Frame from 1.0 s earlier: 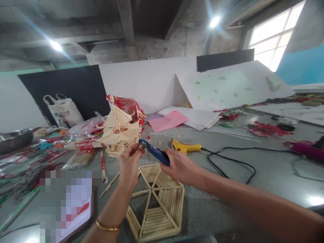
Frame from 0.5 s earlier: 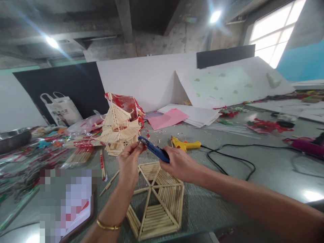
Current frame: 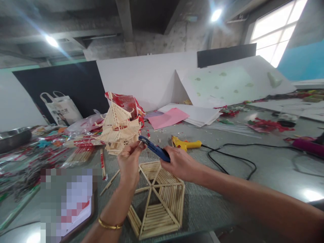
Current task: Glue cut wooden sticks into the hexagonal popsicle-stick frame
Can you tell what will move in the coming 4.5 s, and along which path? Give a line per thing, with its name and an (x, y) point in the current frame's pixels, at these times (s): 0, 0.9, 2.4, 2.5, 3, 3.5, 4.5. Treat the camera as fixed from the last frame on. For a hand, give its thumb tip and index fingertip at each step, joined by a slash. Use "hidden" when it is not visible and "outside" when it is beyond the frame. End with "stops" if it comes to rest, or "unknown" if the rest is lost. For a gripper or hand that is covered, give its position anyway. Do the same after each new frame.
blue cutting pliers: (156, 149) (154, 146) (148, 148) stops
left hand: (144, 144)/(141, 142) (141, 142)/(137, 140) (152, 199)/(156, 206) (152, 199)/(155, 205) (153, 200)/(153, 206) (154, 197)/(153, 205) (155, 199)/(154, 205)
right hand: (164, 161)/(165, 160) (160, 153)/(165, 154) (148, 155)/(153, 147) stops

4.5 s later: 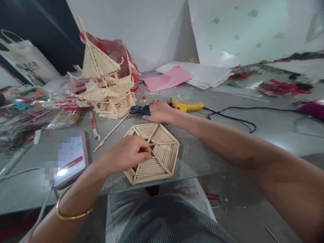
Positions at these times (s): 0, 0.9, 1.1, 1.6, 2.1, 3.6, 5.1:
blue cutting pliers: (143, 110) (143, 110) (143, 111) (143, 111) (144, 97) (151, 108) (150, 108)
short wooden stick piece: hidden hidden hidden hidden (144, 106) (133, 100) (133, 100)
left hand: (150, 155)/(149, 159) (149, 157)/(151, 159) (146, 155)/(149, 161) (150, 154)/(150, 157) (146, 105)/(146, 100) (137, 103)/(133, 101) (136, 103)/(132, 100)
right hand: (143, 117)/(150, 109) (143, 117)/(151, 109) (143, 117)/(151, 109) (143, 117)/(151, 110) (143, 106)/(152, 105) (159, 119)/(162, 117) (158, 119)/(161, 120)

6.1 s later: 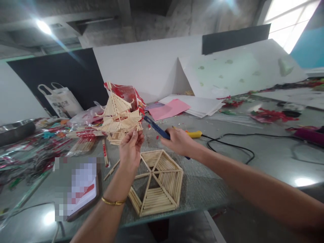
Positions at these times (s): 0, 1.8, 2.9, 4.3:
blue cutting pliers: (159, 130) (156, 140) (148, 136) (161, 136)
short wooden stick piece: (137, 129) hidden hidden (142, 133)
left hand: (139, 131)/(137, 132) (152, 182)/(155, 189) (151, 180)/(149, 189) (145, 137)/(143, 136)
right hand: (162, 139)/(166, 140) (161, 148)/(165, 146) (148, 143)/(153, 137) (169, 146)/(168, 140)

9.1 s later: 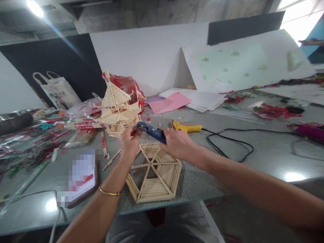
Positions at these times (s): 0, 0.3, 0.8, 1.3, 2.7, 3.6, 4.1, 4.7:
blue cutting pliers: (154, 132) (154, 132) (154, 132) (154, 133) (156, 138) (144, 132) (153, 134) (153, 134)
short wooden stick piece: hidden hidden hidden hidden hidden hidden (154, 156) (150, 129)
left hand: (141, 131)/(141, 129) (141, 131)/(141, 130) (142, 131)/(141, 129) (142, 131)/(141, 130) (150, 175)/(152, 178) (147, 172)/(149, 179) (156, 161)/(154, 164) (151, 132)/(152, 131)
right hand: (163, 141)/(165, 137) (163, 141)/(165, 137) (163, 141)/(165, 138) (162, 142)/(167, 138) (162, 144)/(166, 139) (142, 136)/(149, 132) (177, 126)/(180, 125) (187, 128)/(186, 126)

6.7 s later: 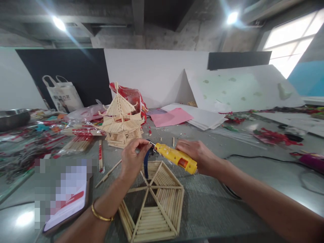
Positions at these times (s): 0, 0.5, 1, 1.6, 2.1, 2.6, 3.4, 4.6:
yellow hot glue gun: (176, 157) (182, 150) (173, 164) (172, 164) (171, 164) (175, 153) (190, 140) (189, 141)
short wooden stick piece: (149, 143) (142, 137) (144, 142) (146, 142) (145, 142) (147, 143) hidden hidden
left hand: (149, 145)/(148, 145) (144, 139)/(139, 138) (142, 139)/(142, 140) (144, 140)/(143, 141) (144, 140)/(144, 142) (147, 142)/(146, 144) (150, 200)/(154, 207) (149, 195)/(146, 204)
right hand: (177, 157)/(182, 159) (180, 150)/(181, 149) (175, 158)/(175, 159) (174, 158)/(176, 160) (174, 158)/(176, 160) (176, 150)/(179, 150) (189, 146)/(194, 142) (191, 147)/(194, 144)

